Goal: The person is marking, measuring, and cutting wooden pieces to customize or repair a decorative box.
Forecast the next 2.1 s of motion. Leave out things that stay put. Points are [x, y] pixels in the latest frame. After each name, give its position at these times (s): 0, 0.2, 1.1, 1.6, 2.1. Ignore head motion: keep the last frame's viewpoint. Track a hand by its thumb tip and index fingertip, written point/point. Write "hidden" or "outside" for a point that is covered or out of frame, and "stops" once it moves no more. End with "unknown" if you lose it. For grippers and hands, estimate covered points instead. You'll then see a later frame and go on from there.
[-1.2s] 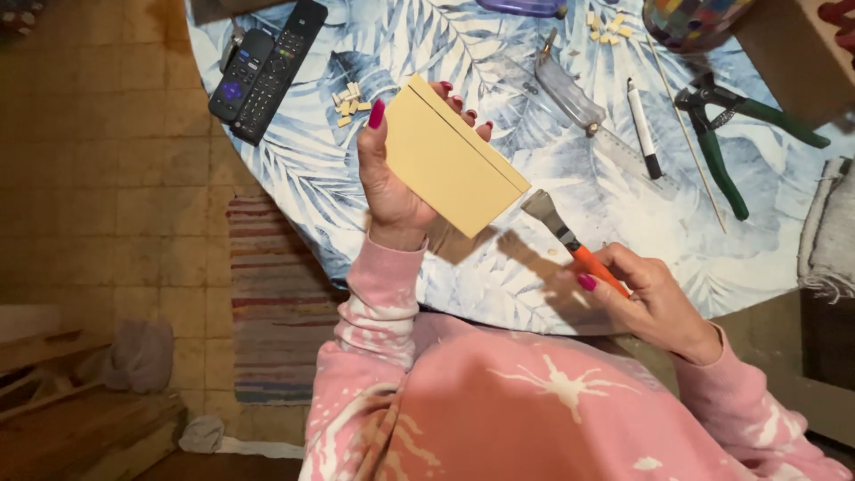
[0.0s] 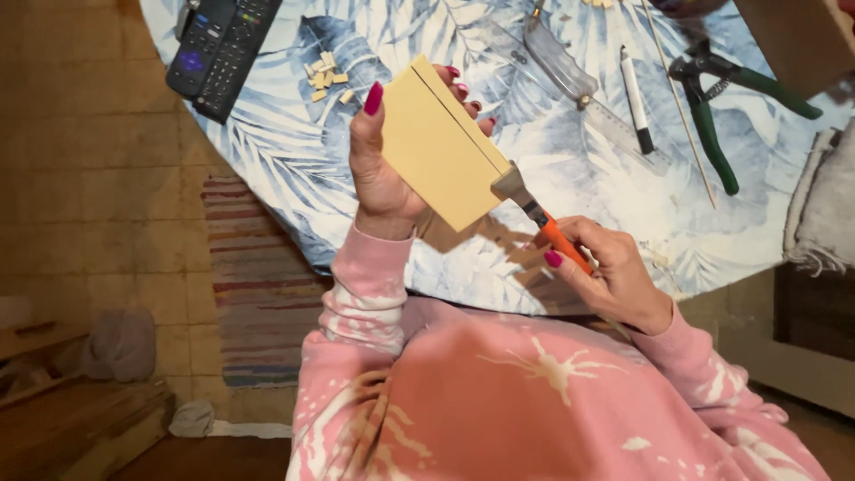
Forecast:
left hand: [370, 100]/[451, 80] [371, 104]/[452, 83] [367, 120]/[456, 81] [381, 98]/[450, 101] [396, 104]/[463, 97]
right hand: [553, 259]/[546, 243] [552, 261]/[544, 244] [547, 257]/[543, 245] [535, 253]/[535, 238] [549, 254]/[545, 226]

